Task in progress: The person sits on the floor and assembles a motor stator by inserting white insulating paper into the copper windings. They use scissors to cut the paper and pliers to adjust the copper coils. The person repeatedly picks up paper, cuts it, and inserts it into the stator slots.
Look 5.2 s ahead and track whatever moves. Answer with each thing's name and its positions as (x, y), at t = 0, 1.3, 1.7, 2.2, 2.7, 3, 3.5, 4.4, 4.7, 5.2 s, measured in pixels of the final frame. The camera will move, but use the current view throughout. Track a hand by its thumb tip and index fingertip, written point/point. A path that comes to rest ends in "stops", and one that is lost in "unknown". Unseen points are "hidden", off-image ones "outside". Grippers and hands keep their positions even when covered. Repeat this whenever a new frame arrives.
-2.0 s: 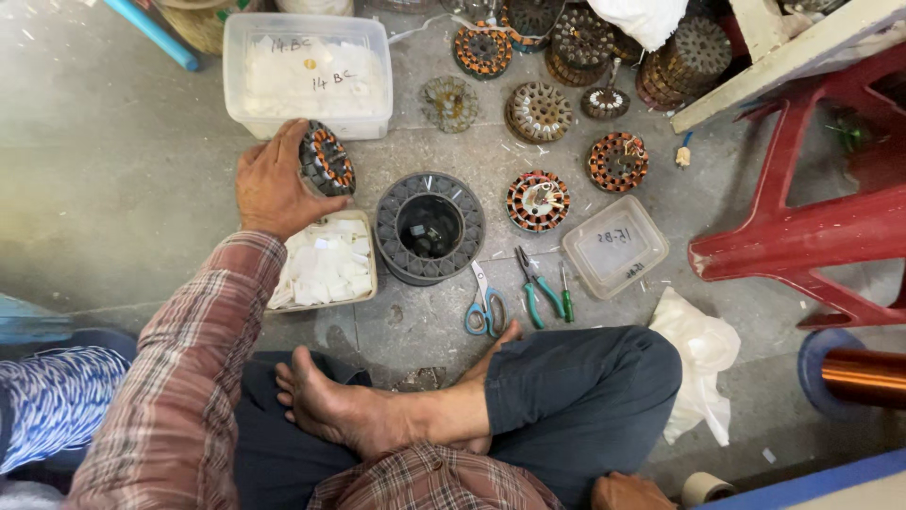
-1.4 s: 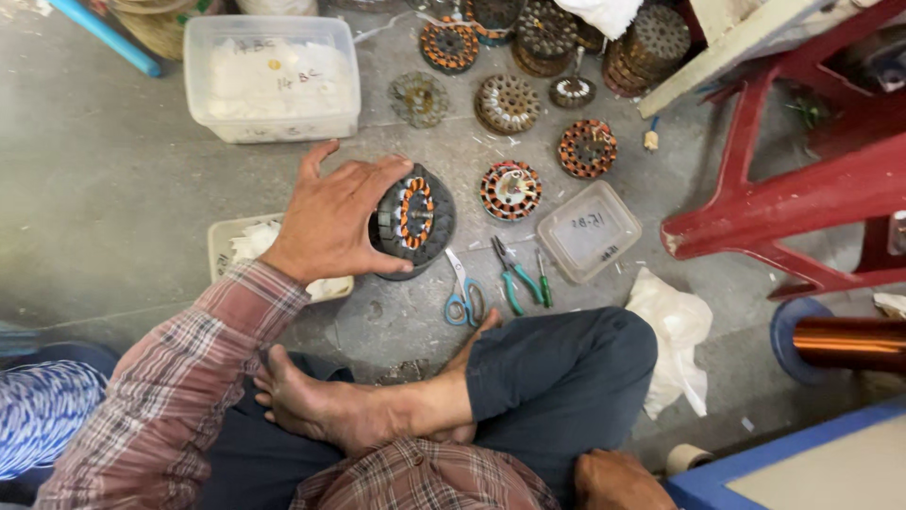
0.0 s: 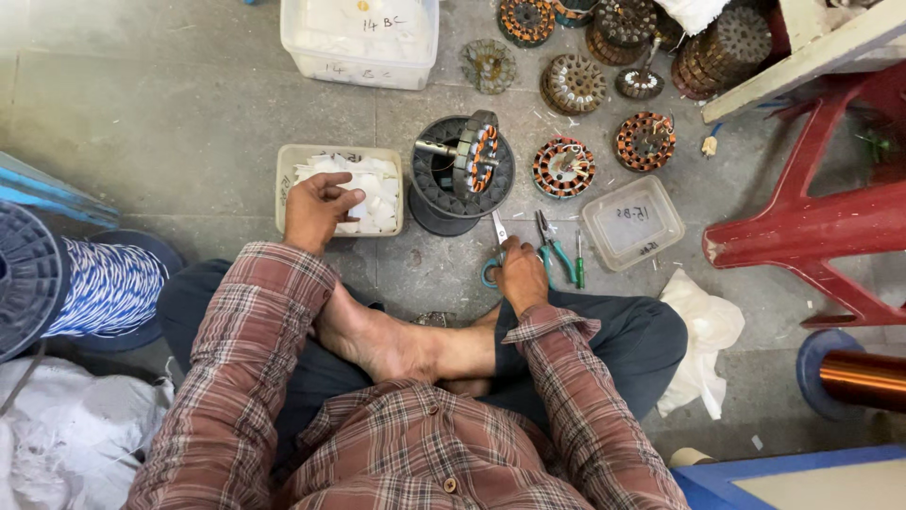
blue-handled scissors: (501, 251) (513, 279) (490, 303) (492, 300) (494, 301) (502, 294) (507, 240) (493, 252) stops
small white insulating paper piece: hidden (435, 215) (471, 242) (483, 248) (485, 251) (482, 251) (469, 232) (480, 241) (471, 239) (458, 148)
left hand: (361, 195)/(352, 179) (417, 217)/(427, 200) (467, 247)/(468, 227) (478, 254)/(480, 237) (482, 256)/(482, 241) (480, 254)/(482, 241) (456, 233)/(462, 227) (469, 241)/(472, 235) (464, 231)/(461, 229) (445, 178)/(440, 158)
right hand: (492, 273)/(506, 244) (502, 321)/(503, 263) (476, 360)/(482, 279) (474, 362)/(487, 278) (475, 362)/(493, 280) (481, 336)/(504, 268) (488, 254)/(511, 200) (485, 247)/(487, 238) (478, 252)/(477, 226) (466, 155)/(468, 142)

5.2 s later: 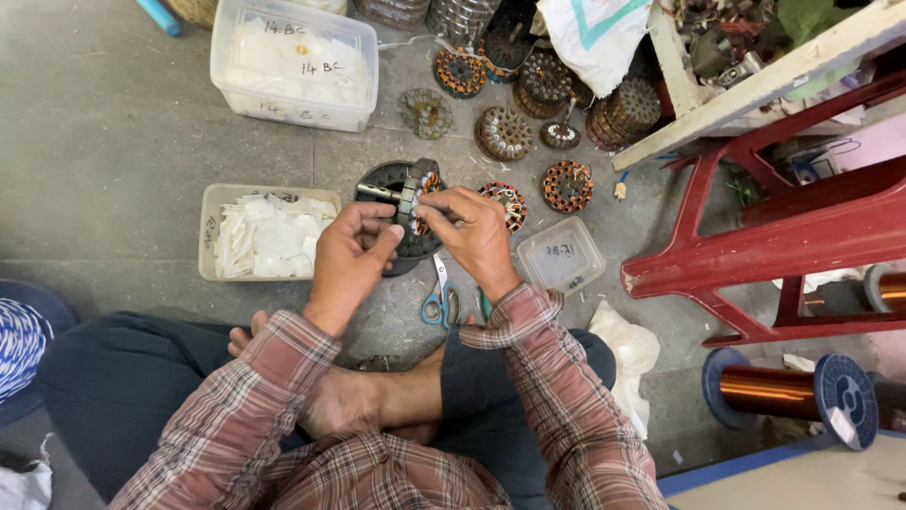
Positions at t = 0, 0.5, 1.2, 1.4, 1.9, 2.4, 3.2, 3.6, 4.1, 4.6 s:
copper-wound motor stator with metal shaft: (420, 194) (416, 203) (421, 207) (420, 205) (418, 210) (424, 208) (405, 209) (406, 199) (409, 205) (413, 203)
small white insulating paper piece: (415, 207) (413, 212) (417, 216) (413, 215) (408, 216) (412, 222) (400, 218) (397, 211) (399, 216) hidden
left hand: (400, 232)/(394, 214) (402, 237)/(398, 215) (403, 237)/(401, 209) (403, 237)/(405, 211) (394, 229)/(398, 214) (402, 250)/(400, 220) (395, 198)/(394, 199) (394, 235)/(387, 212) (398, 242)/(389, 212) (320, 259)/(316, 245)
right hand: (422, 213)/(424, 201) (417, 217)/(423, 204) (429, 223)/(429, 205) (426, 219)/(426, 210) (420, 222)/(423, 214) (425, 235)/(421, 221) (413, 230)/(413, 210) (410, 230)/(406, 215) (415, 232)/(407, 216) (442, 314)/(448, 303)

